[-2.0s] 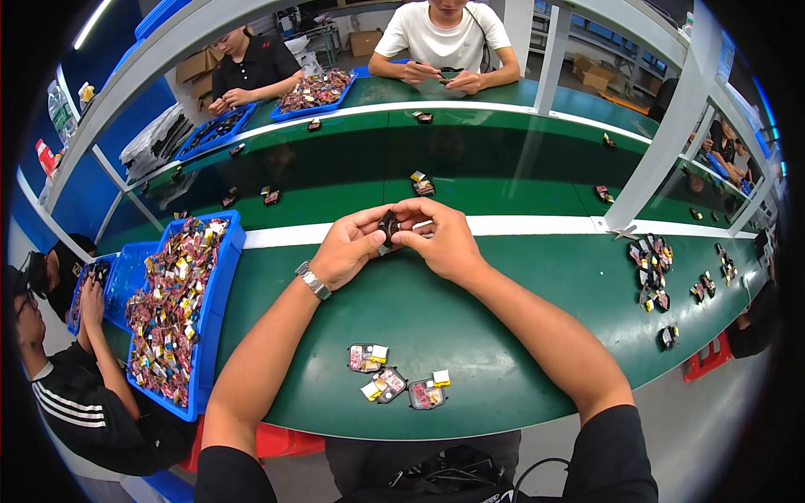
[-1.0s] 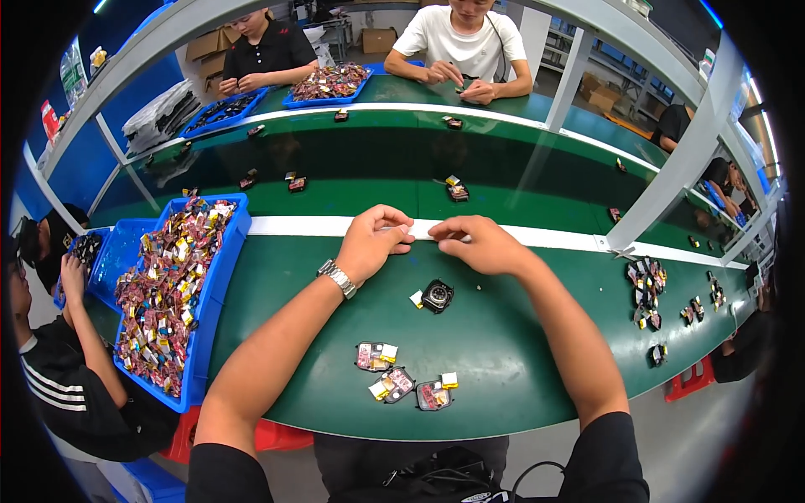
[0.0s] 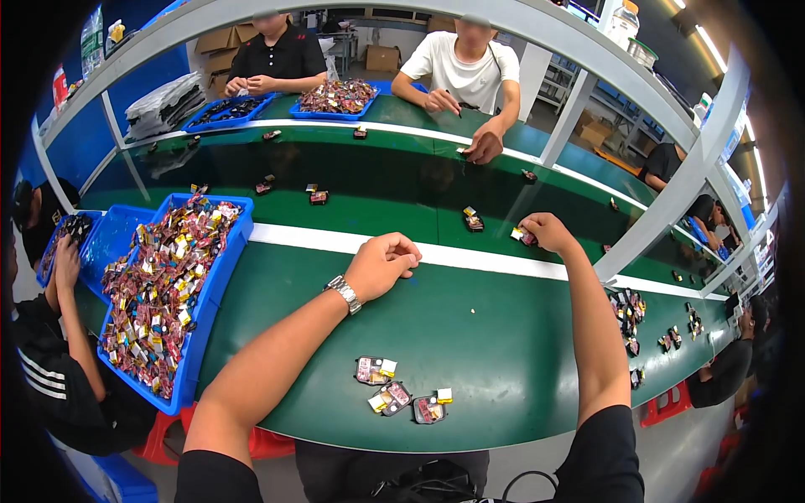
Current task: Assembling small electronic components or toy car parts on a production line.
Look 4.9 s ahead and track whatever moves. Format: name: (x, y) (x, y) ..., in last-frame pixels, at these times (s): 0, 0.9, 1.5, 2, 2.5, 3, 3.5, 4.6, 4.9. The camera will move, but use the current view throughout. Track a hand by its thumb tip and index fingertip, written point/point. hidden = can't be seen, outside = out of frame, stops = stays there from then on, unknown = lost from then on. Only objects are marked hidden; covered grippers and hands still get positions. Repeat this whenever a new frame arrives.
black module with pink circuit board and battery: (526, 235) (546, 236) (562, 238) stops
black module with pink circuit board and battery: (473, 220) (494, 218) (441, 271) (461, 268) (459, 269) (464, 271) (462, 269) (463, 260) (465, 257)
left hand: (413, 258)/(415, 256) (405, 258)/(409, 258) (407, 247)/(417, 254) (418, 268)/(428, 243) (406, 267)/(413, 244) (409, 266)/(416, 245) stops
right hand: (523, 220)/(520, 227) (485, 221)/(500, 215) (430, 289)/(425, 244) (435, 270)/(433, 250) (422, 272)/(426, 264) (423, 271)/(426, 266) (431, 276)/(431, 270) (424, 273)/(425, 265) (425, 274)/(423, 264)

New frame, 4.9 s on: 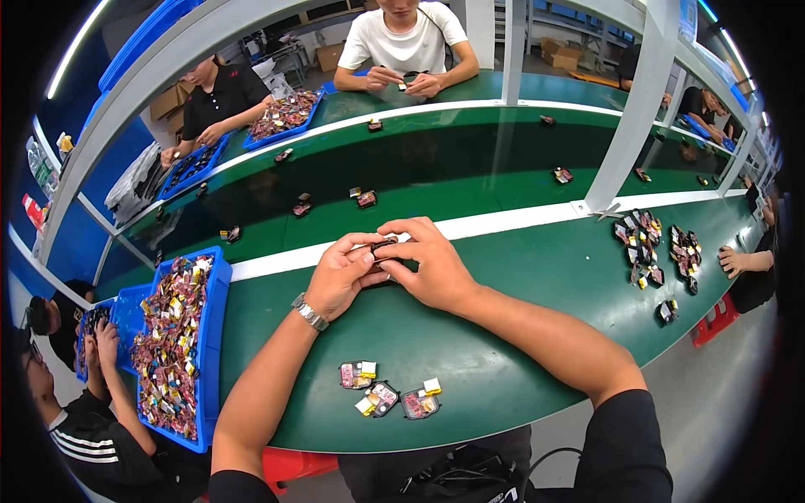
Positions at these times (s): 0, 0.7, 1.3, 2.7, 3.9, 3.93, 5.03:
right hand: (388, 265)/(383, 255) (391, 258)/(388, 249) (391, 258)/(390, 246) (394, 247)/(393, 238) (398, 260)/(390, 248) stops

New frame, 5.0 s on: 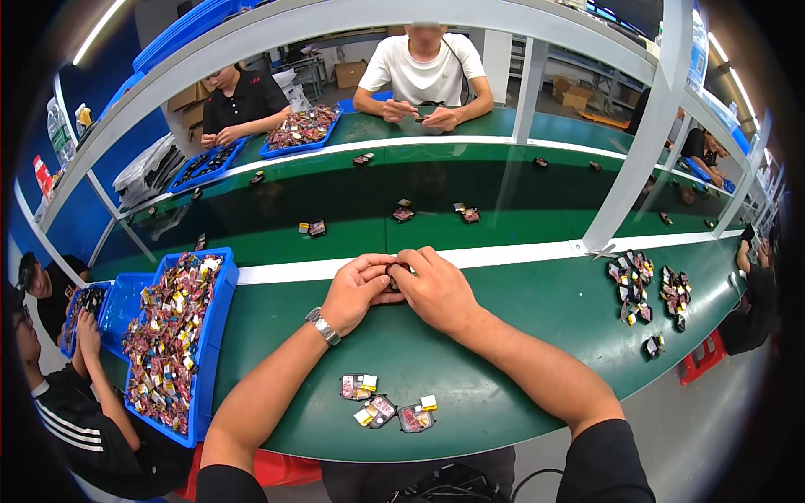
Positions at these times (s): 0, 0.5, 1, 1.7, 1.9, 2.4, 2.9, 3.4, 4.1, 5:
black module with pink circuit board and battery: (394, 277) (392, 276) (392, 275) (390, 274) (391, 274) (396, 280) (540, 216) (548, 217) (568, 220) (568, 220)
black module with pink circuit board and battery: (469, 214) (469, 214) (469, 214) (469, 214) (469, 214) (469, 214) (469, 214) (513, 206) (394, 276) (390, 281)
right hand: (404, 286)/(405, 274) (402, 283)/(400, 269) (404, 282)/(401, 268) (402, 282)/(401, 272) (401, 284)/(401, 274) (400, 274)/(402, 264) (540, 208)/(546, 204) (506, 217)/(516, 203) (414, 280)/(409, 258) (408, 286)/(406, 280)

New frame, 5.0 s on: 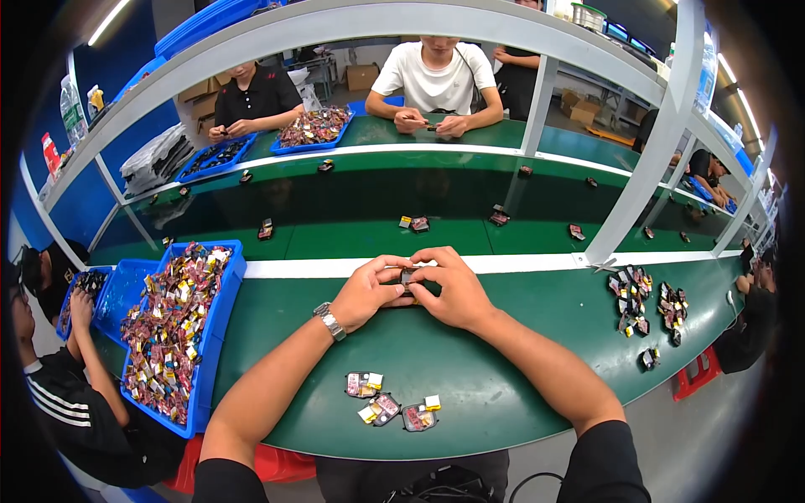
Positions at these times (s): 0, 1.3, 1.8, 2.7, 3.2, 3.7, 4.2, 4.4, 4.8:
black module with pink circuit board and battery: (409, 279) (410, 272) (407, 270) (404, 273) (373, 264) (395, 272) (398, 272) (402, 272) (426, 264)
left hand: (403, 287)/(411, 265) (400, 277)/(408, 263) stops

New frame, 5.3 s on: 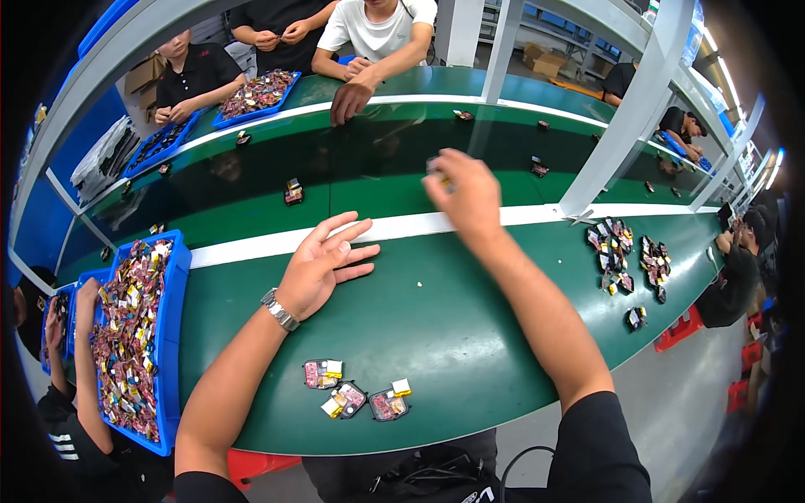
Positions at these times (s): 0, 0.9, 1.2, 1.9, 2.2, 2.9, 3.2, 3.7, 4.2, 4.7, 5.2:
black module with pink circuit board and battery: (440, 176) (529, 179) (529, 179) (529, 179) (529, 179) (529, 179) (529, 179) (529, 179) (529, 179) hidden hidden
black module with pink circuit board and battery: (538, 167) (541, 141) (437, 253) (399, 336) stops
black module with pink circuit board and battery: (413, 182) (413, 182) (413, 182) (501, 175) (506, 173) (344, 252) (343, 241) (351, 242) stops
left hand: (348, 242)/(354, 214) (361, 254)/(374, 236) (359, 252)/(370, 234) (363, 252)/(373, 236) (366, 250)/(375, 234) (343, 235)/(363, 231) (343, 235)/(355, 217) (355, 255)/(362, 225) (355, 253)/(359, 227) (354, 251)/(358, 226) (349, 244)/(358, 228)
right hand: (434, 180)/(441, 164) (534, 149)/(541, 138) (435, 268)/(431, 239) (499, 181)/(517, 165) (506, 178)/(520, 166) (378, 258)/(355, 202) (370, 255)/(359, 236) (369, 252)/(369, 246) (369, 259)/(367, 253) (365, 252)/(365, 246) (365, 256)/(360, 248)

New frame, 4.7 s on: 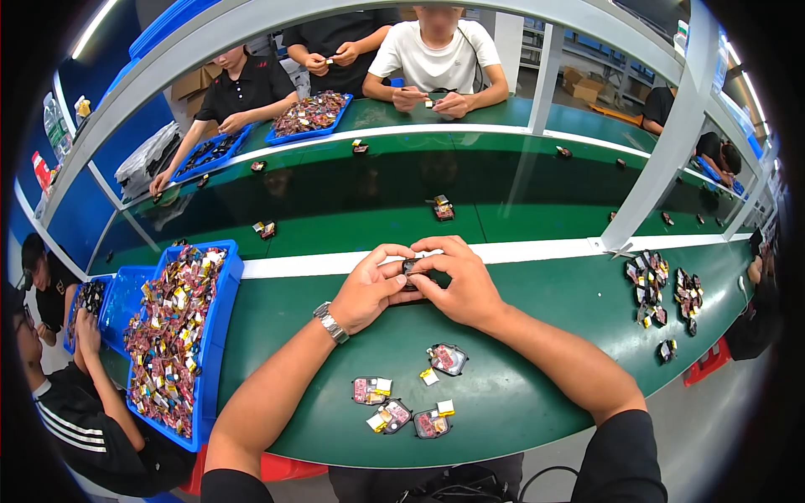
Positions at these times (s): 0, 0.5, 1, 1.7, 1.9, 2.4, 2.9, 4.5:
black module with pink circuit board and battery: (411, 269) (414, 269) (419, 268) (414, 268) (413, 266) (411, 269) (411, 264) (476, 219)
right hand: (418, 278)/(417, 272) (417, 282)/(413, 274) (420, 281)/(415, 269) (416, 284)/(411, 274) (417, 286)/(410, 274) (419, 285)/(413, 275) (419, 276)/(416, 265) (463, 228)/(469, 214)

